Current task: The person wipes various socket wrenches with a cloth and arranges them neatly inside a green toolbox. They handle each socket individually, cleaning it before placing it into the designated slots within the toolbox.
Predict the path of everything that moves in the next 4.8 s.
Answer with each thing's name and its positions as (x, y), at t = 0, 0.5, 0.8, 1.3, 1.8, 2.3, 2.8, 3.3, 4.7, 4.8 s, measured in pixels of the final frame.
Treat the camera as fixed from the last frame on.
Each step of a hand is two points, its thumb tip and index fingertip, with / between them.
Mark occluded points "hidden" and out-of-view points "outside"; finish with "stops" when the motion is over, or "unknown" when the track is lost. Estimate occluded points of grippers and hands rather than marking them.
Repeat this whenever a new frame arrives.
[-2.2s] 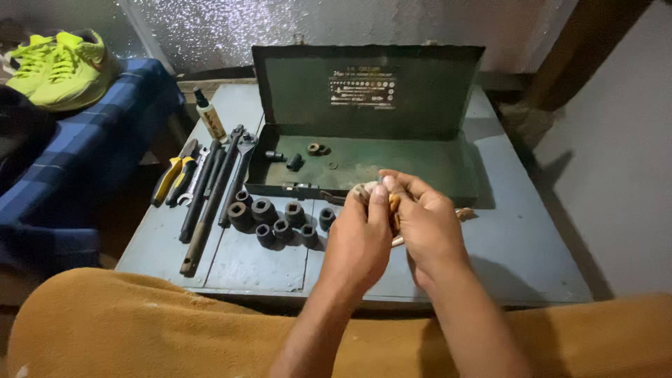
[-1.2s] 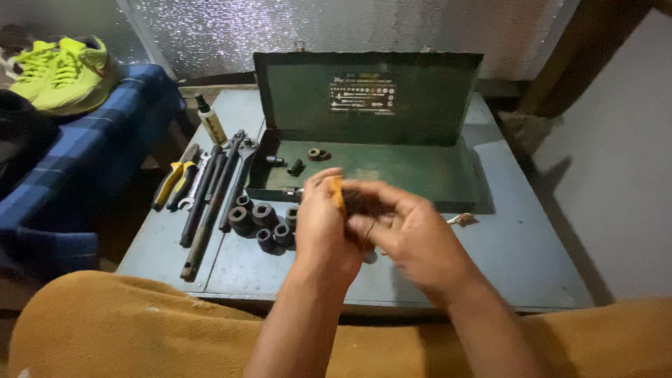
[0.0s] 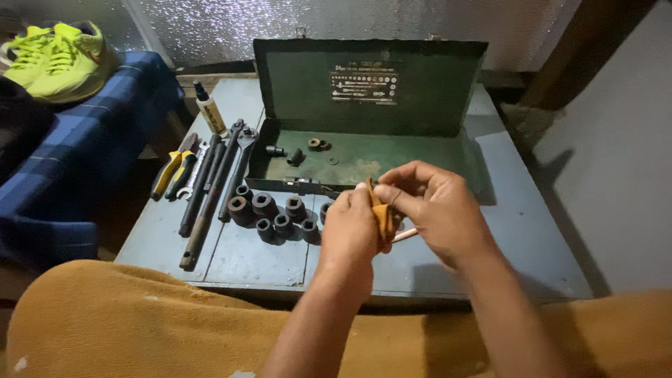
orange and beige cloth: (379, 213) (314, 204) (311, 210) (281, 203) (251, 197) (251, 177) (301, 162) (305, 172) (356, 169) (355, 167)
small black socket: (376, 185) (406, 205) (376, 224) (365, 233) stops
black socket: (296, 158) (296, 158) (296, 158) (296, 158) (296, 158) (291, 154) (320, 166) (321, 180) hidden hidden
left hand: (361, 183)/(381, 200) (299, 184)/(313, 191) (293, 187)/(307, 192) (258, 182)/(274, 188) (223, 182)/(241, 183) (226, 169)/(237, 167) (296, 163)/(312, 187) (304, 167)/(334, 181) (351, 166)/(361, 168) (352, 159)/(367, 162)
right hand: (381, 188)/(378, 186) (407, 214)/(404, 201) (375, 232)/(373, 218) (361, 221)/(368, 210) (287, 162)/(298, 144) (283, 164)/(293, 148) (308, 179)/(304, 152) (320, 197)/(315, 175) (366, 192)/(363, 158) (367, 191)/(369, 156)

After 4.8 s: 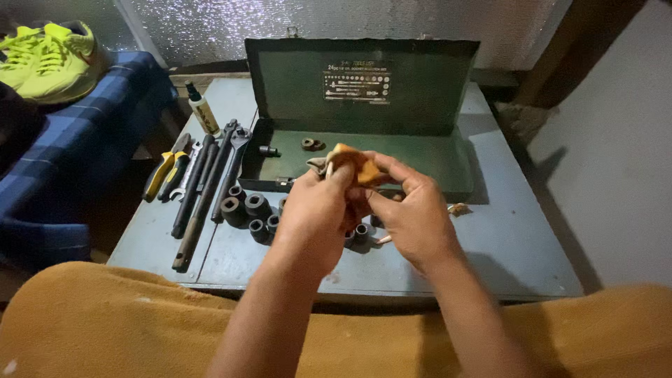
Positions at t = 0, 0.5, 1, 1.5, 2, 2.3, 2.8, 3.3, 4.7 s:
orange and beige cloth: (351, 168) (358, 157) (335, 143) (350, 156) (346, 168) (338, 172) (333, 193) (306, 203) (236, 175)
black socket: hidden hidden (358, 165) (366, 166) (373, 166) (364, 190) (399, 182) (395, 206) hidden
left hand: (347, 160)/(362, 162) (356, 163)/(377, 176) (332, 149)/(352, 166) (352, 155)/(365, 167) (350, 175)/(357, 166) (347, 166)/(365, 194) (304, 165)/(333, 190) (273, 172)/(306, 183) (207, 158)/(233, 156)
right hand: (362, 192)/(365, 156) (370, 179)/(370, 149) (372, 168)/(353, 153) (355, 188)/(357, 163) (393, 167)/(377, 153) (359, 200)/(352, 181) (395, 189)/(411, 176) (390, 212)/(387, 196) (259, 152)/(264, 146)

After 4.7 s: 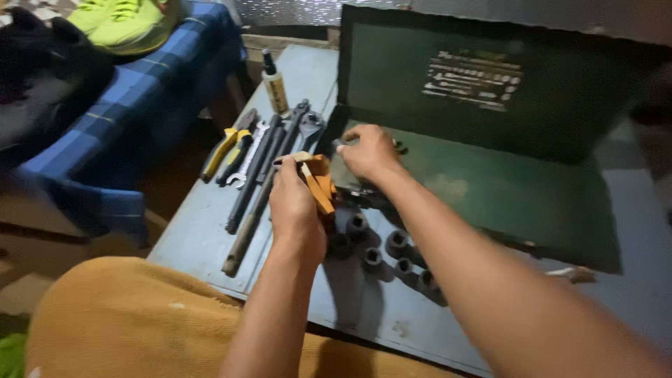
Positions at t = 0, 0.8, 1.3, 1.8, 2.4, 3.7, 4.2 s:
orange and beige cloth: (317, 183) (404, 168) (508, 230) (482, 223) (469, 202) (402, 213) (371, 201)
black socket adapter: (342, 144) (491, 271) (551, 303) (601, 330) hidden (471, 250) (446, 257)
left hand: (288, 159)/(316, 159) (387, 163)/(413, 194) (512, 249)/(487, 213) (485, 233)/(482, 211) (473, 206)/(478, 205) (394, 202)/(404, 195) (363, 191)/(370, 184)
right hand: (339, 148)/(345, 140) (439, 214)/(414, 192) (514, 232)/(478, 222) (505, 264)/(471, 238) (510, 260)/(499, 209) (470, 240)/(472, 222) (455, 254)/(447, 235)

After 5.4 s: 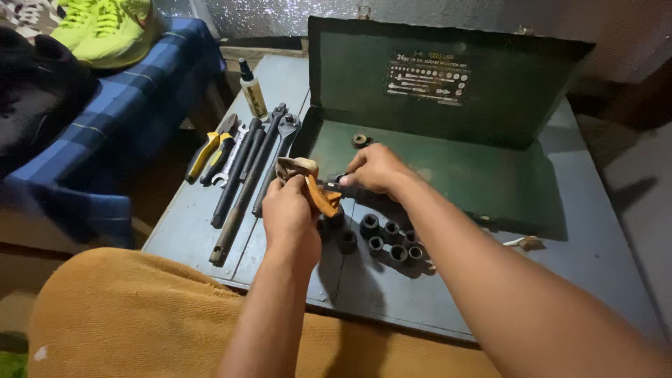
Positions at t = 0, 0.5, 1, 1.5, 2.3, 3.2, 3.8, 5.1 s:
orange and beige cloth: (311, 184) (364, 146) (347, 144) (380, 147) (426, 174) (325, 177) (312, 165) (368, 178)
universal joint socket: (342, 185) (359, 186) (390, 187) (428, 182) (501, 234) (469, 237) stops
rusty metal ring: (359, 141) (359, 141) (359, 141) (359, 141) (359, 141) (359, 141) (356, 142) (456, 160)
left hand: (300, 174)/(306, 164) (363, 144)/(357, 130) (342, 139)/(348, 133) (364, 146)/(396, 163) (422, 170)/(433, 191) (306, 154)/(330, 158) (294, 145)/(315, 150) (354, 158)/(377, 162)
right hand: (341, 182)/(346, 171) (372, 179)/(361, 165) (387, 182)/(378, 180) (410, 181)/(406, 164) (481, 234)/(488, 248) (379, 157)/(392, 125) (354, 152)/(354, 140) (451, 173)/(450, 159)

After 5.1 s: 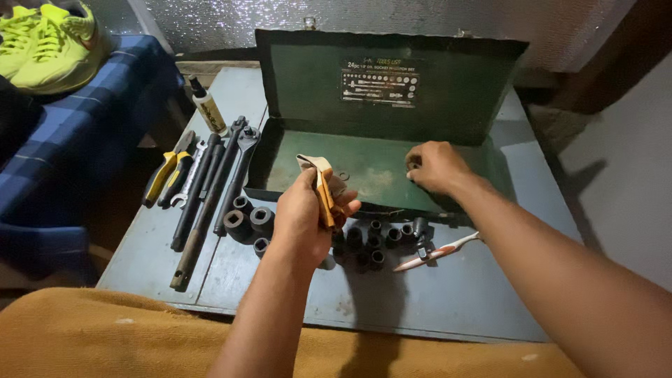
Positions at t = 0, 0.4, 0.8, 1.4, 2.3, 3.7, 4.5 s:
orange and beige cloth: (323, 189) (330, 193) (334, 188) (322, 183) (328, 197) (320, 199) (330, 169)
rusty metal ring: (414, 164) (443, 152) (438, 155) hidden hidden hidden (445, 160)
small dark nut: (332, 150) (332, 150) (332, 150) (426, 178) (428, 160) stops
left hand: (307, 171)/(332, 172) (316, 172)/(341, 175) (322, 170)/(345, 177) (309, 162)/(329, 166) (316, 180)/(339, 186) (311, 183)/(332, 190) (331, 174)/(342, 170)
right hand: (410, 176)/(409, 163) (443, 161)/(441, 151) (437, 167)/(436, 153) (419, 188)/(422, 169) (427, 171)/(424, 151) (427, 156)/(428, 151) (345, 201)/(345, 176)

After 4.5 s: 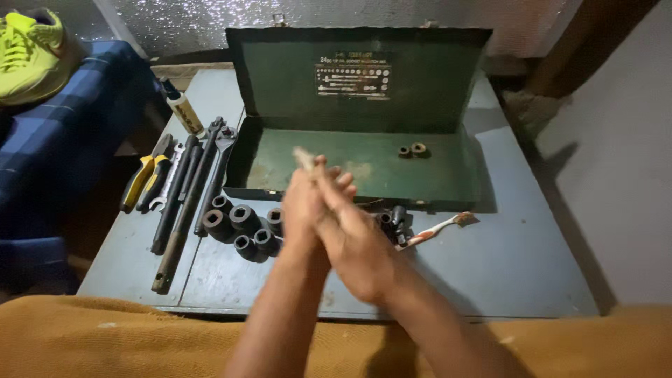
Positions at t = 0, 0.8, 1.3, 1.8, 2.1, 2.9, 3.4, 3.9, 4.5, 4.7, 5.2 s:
orange and beige cloth: (310, 166) (227, 215) (188, 236) (243, 167) (297, 207) (328, 235) (327, 183) (326, 195) (323, 223) (325, 218) (346, 169)
large black socket: (244, 218) (244, 218) (242, 219) (274, 203) (304, 189) (336, 215) (333, 208) (340, 195) (337, 183) (343, 192) (356, 200)
left hand: (310, 170)/(322, 166) (218, 205)/(224, 211) (142, 215)/(177, 208) (220, 156)/(233, 146) (285, 155)/(305, 180) (327, 196)/(342, 222) (309, 183)/(331, 202) (303, 181)/(329, 218) (305, 184)/(330, 197) (313, 180)/(331, 198) (325, 174)/(343, 182)
right hand: (319, 194)/(321, 171) (293, 227)/(304, 202) (243, 231)/(244, 206) (258, 175)/(259, 162) (305, 203)/(294, 181) (343, 219)/(338, 195) (337, 223)/(328, 197) (331, 205)/(342, 187) (351, 185)/(350, 175) (351, 182)/(360, 184) (351, 195)/(351, 186)

